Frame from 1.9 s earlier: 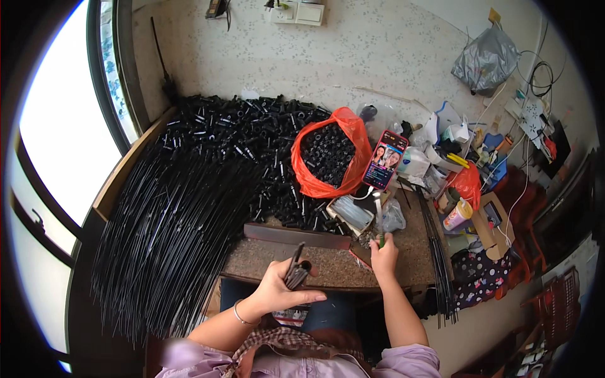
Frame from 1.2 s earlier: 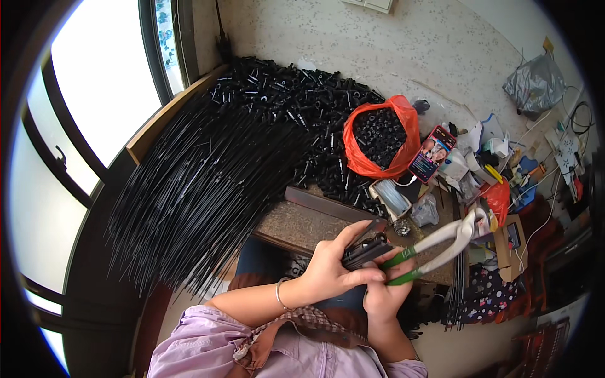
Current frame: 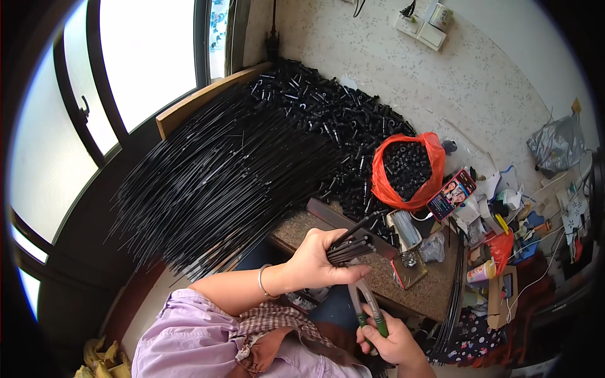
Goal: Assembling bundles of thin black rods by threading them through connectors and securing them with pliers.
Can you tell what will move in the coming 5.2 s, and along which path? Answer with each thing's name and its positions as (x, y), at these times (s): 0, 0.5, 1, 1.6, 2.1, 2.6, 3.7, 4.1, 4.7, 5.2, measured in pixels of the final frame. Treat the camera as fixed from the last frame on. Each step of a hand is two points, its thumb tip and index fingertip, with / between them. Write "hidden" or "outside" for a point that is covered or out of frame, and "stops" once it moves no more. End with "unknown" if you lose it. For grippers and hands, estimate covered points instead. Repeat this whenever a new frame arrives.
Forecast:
green-handled pliers: (365, 304) (363, 296) (380, 269) stops
black rod bundle with connector: (350, 246) (337, 236) (349, 233) (349, 244) (389, 294) (391, 270) (444, 229) (447, 245) (397, 279) (374, 287)
small black round connector: hidden hidden hidden hidden hidden hidden hidden (434, 156) (422, 250) (399, 271)
left hand: (372, 284)/(362, 263) (373, 289)/(358, 266) (378, 275)/(377, 256) (255, 172)/(267, 193) (330, 295)/(332, 309) (411, 264)/(414, 249) (439, 177)/(443, 176) (436, 171)/(436, 166) (421, 251)/(426, 248) (396, 268)/(402, 272)
right hand: (368, 342)/(363, 318) (353, 323)/(361, 300) (390, 304)/(398, 298) (418, 308)/(430, 281) (483, 297)/(473, 285) (424, 262)/(427, 257) (465, 224)/(465, 222) (471, 240)/(467, 236) (432, 276)/(432, 266) (405, 286)/(411, 275)

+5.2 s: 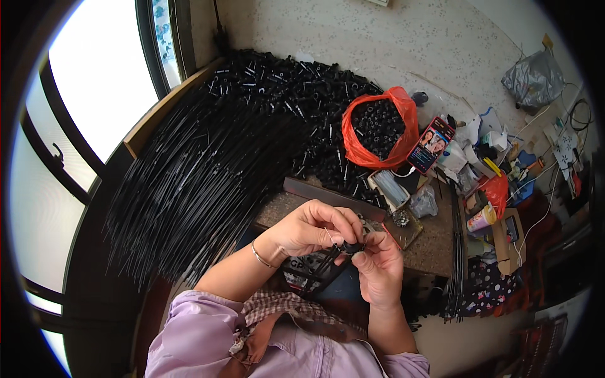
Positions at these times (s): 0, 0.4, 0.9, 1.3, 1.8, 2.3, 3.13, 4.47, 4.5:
green-handled pliers: (369, 238) (369, 238) (369, 238) (369, 238) (369, 238) (369, 238) (348, 257) (354, 269) (350, 275)
black rod bundle with connector: (327, 270) (335, 271) (335, 256) (341, 253) (358, 271) (349, 238) (286, 229) (250, 250) (257, 247)
small black round connector: (353, 249) (369, 240) (358, 235) (363, 244) (369, 247) (350, 227) hidden (250, 242) (258, 240)
left hand: (347, 247)/(355, 249) (351, 251)/(346, 233) (352, 251)/(349, 244) (373, 264)/(365, 244) (368, 257)/(378, 264) (369, 240)/(359, 240) (293, 202)/(325, 204) (297, 290)/(292, 246) (297, 290)/(294, 249)
right hand: (364, 264)/(371, 251) (372, 258)/(372, 241) (368, 254)/(371, 239) (377, 260)/(376, 251) (374, 269)/(404, 231) (389, 261)/(392, 255) (367, 306)/(377, 295) (331, 312)/(340, 300) (328, 320)/(331, 313)

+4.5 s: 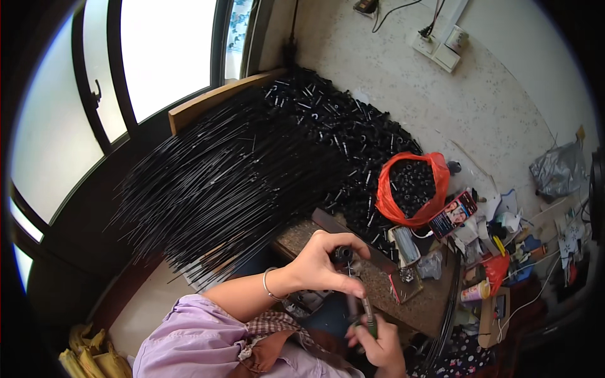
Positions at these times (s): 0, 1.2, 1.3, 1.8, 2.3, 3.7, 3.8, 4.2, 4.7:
green-handled pliers: (360, 304) (373, 287) (393, 273) (423, 253) (447, 250) (425, 253) (425, 253) (429, 254) (454, 281)
black rod bundle with connector: (340, 259) (384, 252) (390, 247) (411, 244) (407, 259) (402, 257) (401, 260) (391, 282) (400, 286)
small black round connector: (343, 253) (384, 246) (390, 241) (412, 240) (408, 255) (403, 254) (401, 256) (393, 278) (401, 282)
left hand: (372, 306)/(371, 269) (406, 266)/(404, 253) (411, 263)/(409, 245) (430, 265)/(427, 244) (426, 281)/(427, 263) (420, 280)/(420, 267) (421, 285)/(420, 272) (412, 308)/(412, 295) (425, 309)/(427, 272)
right hand: (363, 338)/(364, 333) (364, 312)/(363, 312) (389, 295)/(388, 296) (435, 271)/(438, 267) (443, 274)/(449, 271) (437, 274)/(438, 270) (436, 277)/(438, 272) (437, 288)/(441, 282) (421, 301)/(427, 290)

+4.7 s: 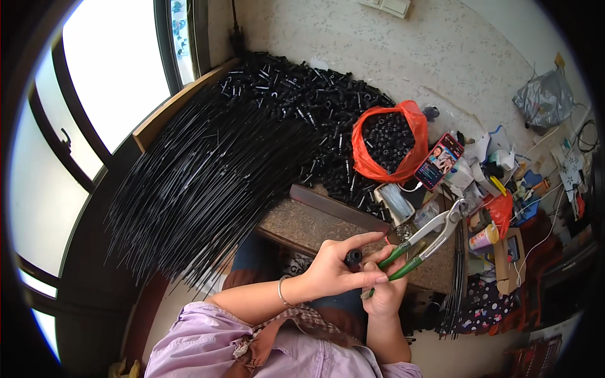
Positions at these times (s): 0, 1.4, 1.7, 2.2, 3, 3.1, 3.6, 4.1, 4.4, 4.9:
green-handled pliers: (423, 245) (341, 290) (338, 271) (319, 267) (312, 259) (313, 245) (356, 243) (363, 245) stops
black rod bundle with connector: (353, 263) (321, 245) (308, 239) (283, 233) (277, 229) (275, 225) (297, 237) (337, 204) (470, 233) (453, 249)
small black round connector: (354, 257) (285, 239) (310, 222) (333, 206) (313, 194) (288, 191) (248, 233) hidden hidden hidden
left hand: (389, 285)/(386, 240) (326, 269)/(324, 246) (347, 243)/(340, 229) (377, 231)/(360, 214) (352, 216)/(342, 206) (338, 216)/(330, 190) (283, 257)/(308, 241) (344, 147)/(362, 117) (290, 180)/(283, 173) (241, 177)/(236, 159)
right hand: (381, 277)/(390, 261) (330, 325)/(320, 301) (352, 306)/(353, 281) (360, 296)/(366, 266) (348, 287)/(356, 253) (345, 274)/(354, 245) (351, 275)/(369, 265) (402, 298)/(421, 269) (490, 263)/(498, 259) (467, 257)/(474, 251)

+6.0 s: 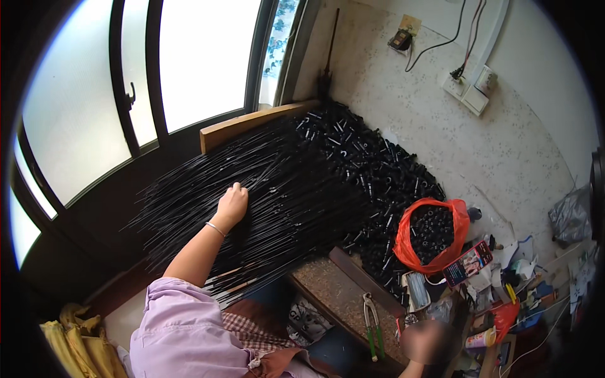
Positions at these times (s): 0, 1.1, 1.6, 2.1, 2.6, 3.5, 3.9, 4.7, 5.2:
bunch of loose thin black rods: (248, 187) (310, 173) (342, 154) (452, 149) (431, 224) (422, 237) (430, 237) (437, 248) (440, 262)
left hand: (248, 204)/(248, 204) (297, 205)/(286, 202) (346, 178)/(332, 180) (461, 173)/(447, 170) (440, 280)/(434, 263) (426, 268)/(425, 274) (440, 262)/(444, 255) (445, 268)/(445, 269) (452, 289)/(445, 282)

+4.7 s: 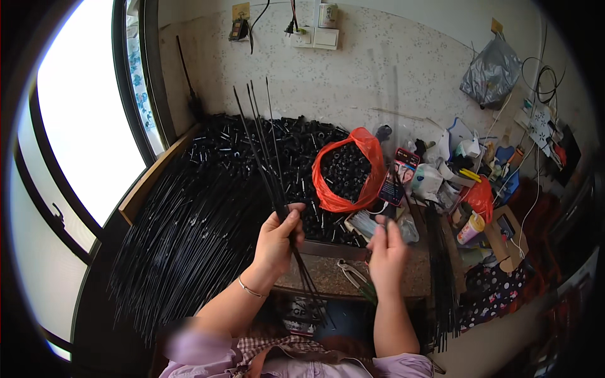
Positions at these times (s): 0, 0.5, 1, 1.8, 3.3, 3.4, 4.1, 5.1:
bunch of loose thin black rods: (281, 208) (306, 215) (246, 179) (312, 260) (296, 254) (295, 251) (302, 246) (317, 228)
left hand: (303, 220)/(308, 220) (334, 233)/(322, 231) (257, 192)/(272, 201) (321, 283)/(325, 280) (298, 292)/(307, 289) (305, 286)/(316, 276) (316, 287)/(319, 279) (329, 272)/(340, 270)
right hand: (384, 238)/(382, 230) (330, 270)/(328, 260) (377, 236)/(367, 234) (332, 278)/(313, 282) (301, 237)/(300, 240) (308, 230)/(301, 230) (316, 272)/(308, 261) (369, 227)/(370, 226)

